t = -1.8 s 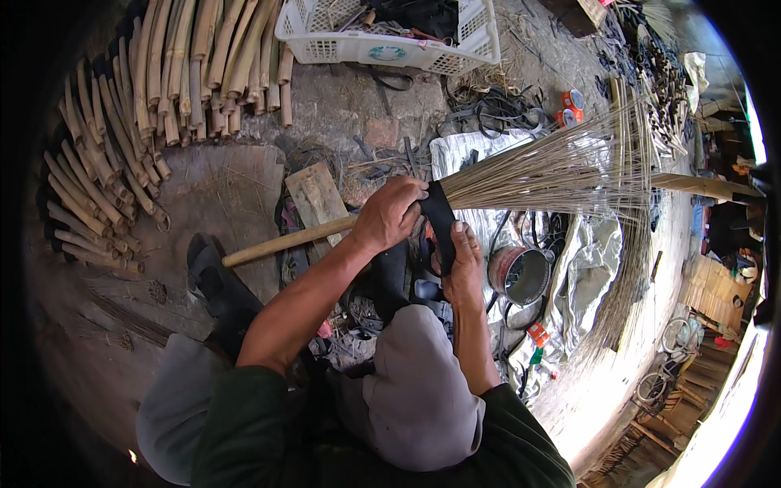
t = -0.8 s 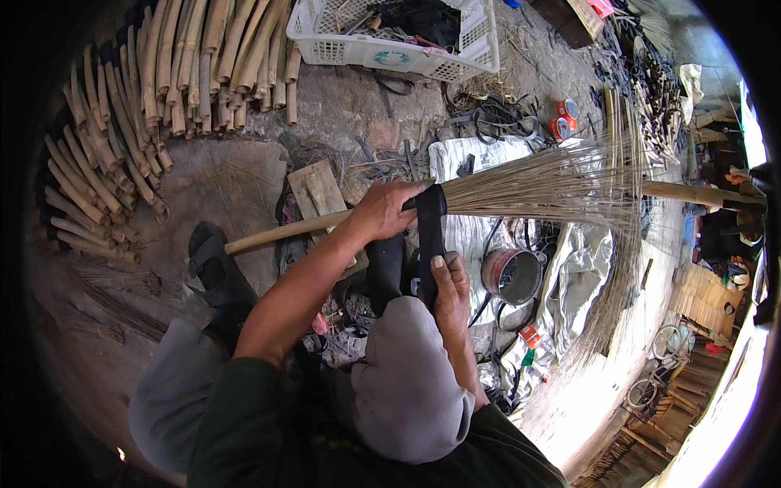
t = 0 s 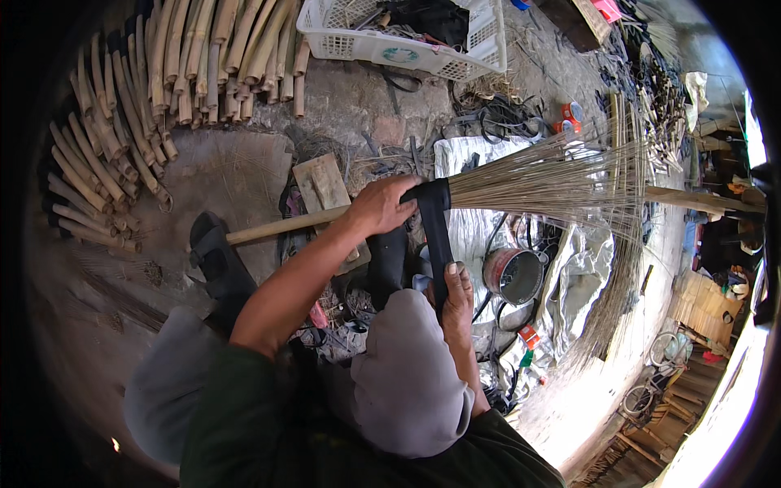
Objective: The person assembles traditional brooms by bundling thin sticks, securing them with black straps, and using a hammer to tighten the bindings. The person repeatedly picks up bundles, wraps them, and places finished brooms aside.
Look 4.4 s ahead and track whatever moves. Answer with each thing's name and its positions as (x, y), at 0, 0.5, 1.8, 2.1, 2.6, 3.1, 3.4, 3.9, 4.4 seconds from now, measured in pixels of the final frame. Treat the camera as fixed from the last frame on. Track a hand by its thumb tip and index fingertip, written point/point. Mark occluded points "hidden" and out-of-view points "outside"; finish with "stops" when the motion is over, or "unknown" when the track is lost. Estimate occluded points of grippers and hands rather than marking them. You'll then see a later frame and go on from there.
black rubber strap: (434, 223) (436, 222) (428, 223) (430, 215) (426, 217) (422, 215) (421, 215) (417, 214) (420, 203)
left hand: (411, 201)/(418, 180) (413, 200)/(418, 182) (408, 216)/(416, 187) (411, 203)/(415, 178) (405, 208)/(402, 185) (406, 214)/(399, 183) (413, 208)/(402, 189) (406, 214)/(401, 177) (417, 211)/(408, 197)
right hand: (451, 268)/(445, 278) (461, 266)/(446, 273) (444, 275)/(444, 289) (444, 266)/(438, 285) (432, 279)/(428, 301) (427, 283)/(415, 300) (429, 274)/(417, 294) (425, 275)/(416, 297) (427, 230)/(425, 255)

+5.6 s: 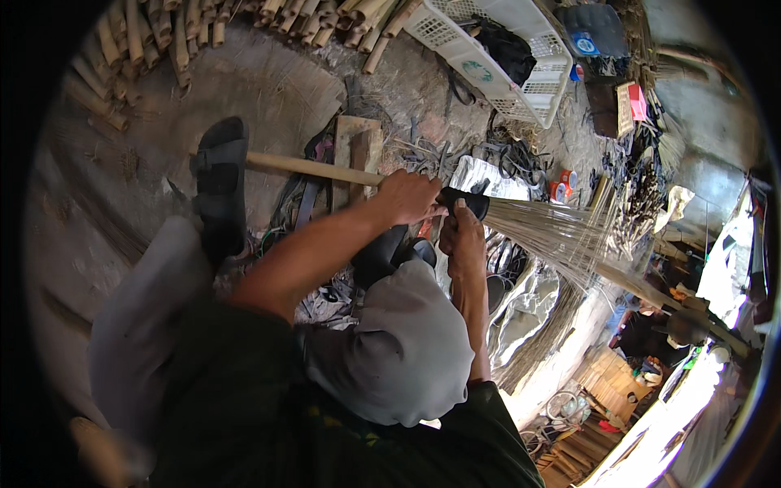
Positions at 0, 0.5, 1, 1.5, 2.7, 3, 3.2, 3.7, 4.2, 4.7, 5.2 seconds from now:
stick broom with bamboo handle: (495, 212) (496, 210) (493, 210) (509, 217) (492, 220) (496, 197) (496, 196) (497, 196) (490, 195) (480, 192) (479, 188)
black rubber strap: (463, 204) (461, 202) (459, 202) (477, 210) (460, 212) (465, 192) (464, 191) (458, 192) (454, 189) (451, 185) (451, 182)
left hand: (440, 212)/(425, 191) (435, 211)/(424, 197) (428, 206)/(417, 200) (446, 214)/(441, 203) (437, 221)/(441, 186) (438, 202)/(437, 177) (435, 198)/(438, 178) (430, 201)/(440, 183) (440, 195)/(439, 173) (438, 185)/(432, 167) (434, 182)/(428, 163)
right hand: (463, 201)/(455, 221) (459, 203)/(443, 221) (446, 214)/(431, 217) (488, 216)/(476, 210) (467, 217)/(453, 229) (462, 199)/(448, 215) (447, 204)/(432, 215) (439, 216)/(425, 230) (422, 212)/(413, 222) (450, 238)/(446, 233) (461, 277)/(463, 281)

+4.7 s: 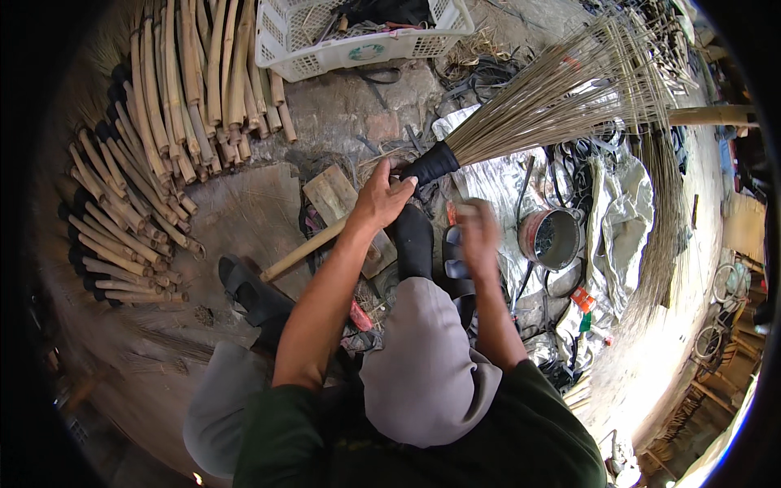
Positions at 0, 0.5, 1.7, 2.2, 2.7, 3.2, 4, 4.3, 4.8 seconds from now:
right hand: (467, 213)/(465, 209) (534, 228)/(542, 229) (534, 228)/(535, 229) (533, 223)/(533, 223) (554, 225)/(559, 231) (560, 222)/(557, 229) (428, 184)/(439, 176) (422, 181)/(435, 174) (522, 233)/(519, 232)

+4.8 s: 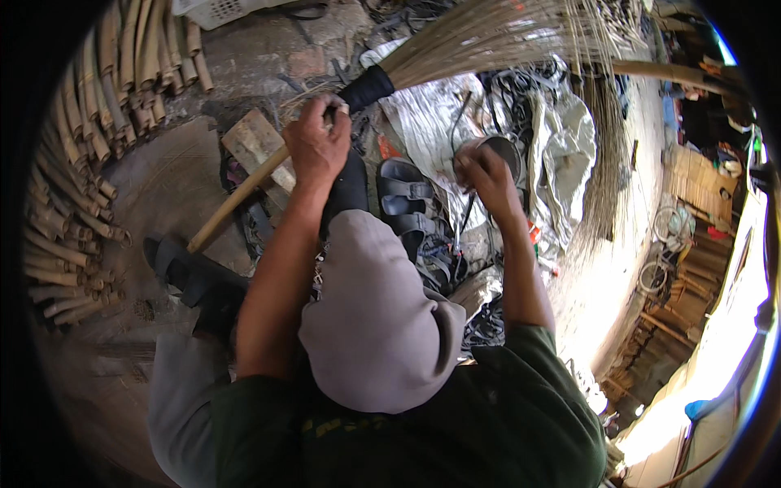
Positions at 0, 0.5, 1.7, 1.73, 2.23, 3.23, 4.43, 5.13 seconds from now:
small metal hammer: hidden hidden (404, 232) (405, 231) (430, 196) (396, 123) (379, 117) (432, 216)
left hand: (342, 110)/(338, 102) (334, 105)/(328, 102) (339, 107)/(333, 105) (340, 107)/(334, 106) (346, 104)/(340, 106) (352, 109)/(343, 101) (354, 119)/(336, 99) (326, 105)/(311, 116)
right hand: (465, 161)/(461, 161) (407, 285)/(406, 285) (400, 248)/(413, 245) (401, 247)/(414, 245) (425, 231)/(427, 230) (405, 152)/(411, 156) (397, 146)/(411, 153) (431, 224)/(439, 222)

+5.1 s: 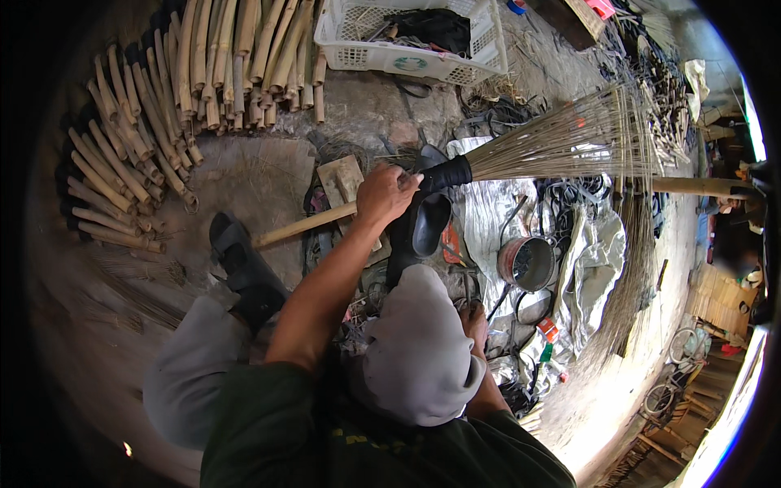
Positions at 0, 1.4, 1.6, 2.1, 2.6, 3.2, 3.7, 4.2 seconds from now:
left hand: (415, 176)/(398, 179) (420, 199)/(417, 187) (420, 182)/(414, 180) (414, 175)/(410, 175) (414, 177)/(412, 178) (415, 186)/(414, 185) (417, 198)/(414, 196) (420, 214)/(417, 206)
right hand: (466, 303)/(473, 303) (426, 197)/(419, 215) (441, 186)/(450, 169) (436, 171)/(439, 162) (428, 196)/(433, 186) (429, 211)/(427, 195) (425, 212)/(426, 197) (430, 205)/(423, 209)

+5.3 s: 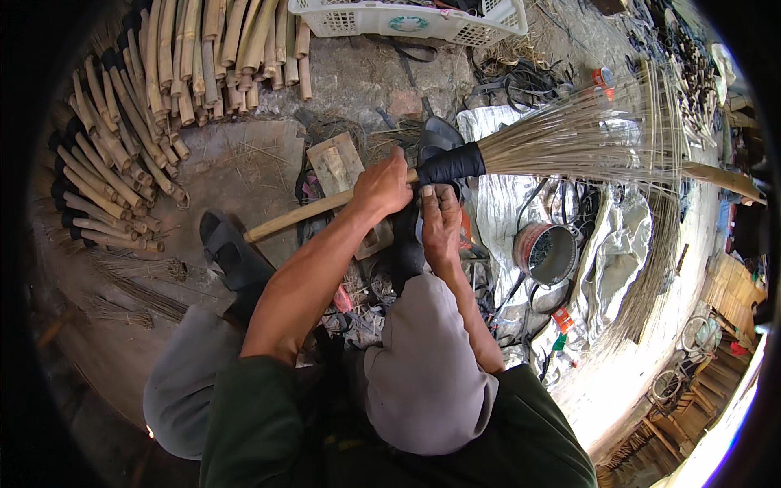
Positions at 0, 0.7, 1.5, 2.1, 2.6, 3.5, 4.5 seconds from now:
left hand: (402, 187)/(394, 165) (419, 168)/(406, 160) (424, 174)/(413, 174) (421, 174)/(415, 183) (422, 174)/(414, 174) (423, 176)/(408, 164) (425, 179)/(405, 158)
right hand: (427, 190)/(424, 200) (421, 183)/(418, 188) (426, 185)/(427, 191) (425, 184)/(425, 190) (526, 222)/(525, 220) (540, 240)/(540, 242) (433, 184)/(446, 176)

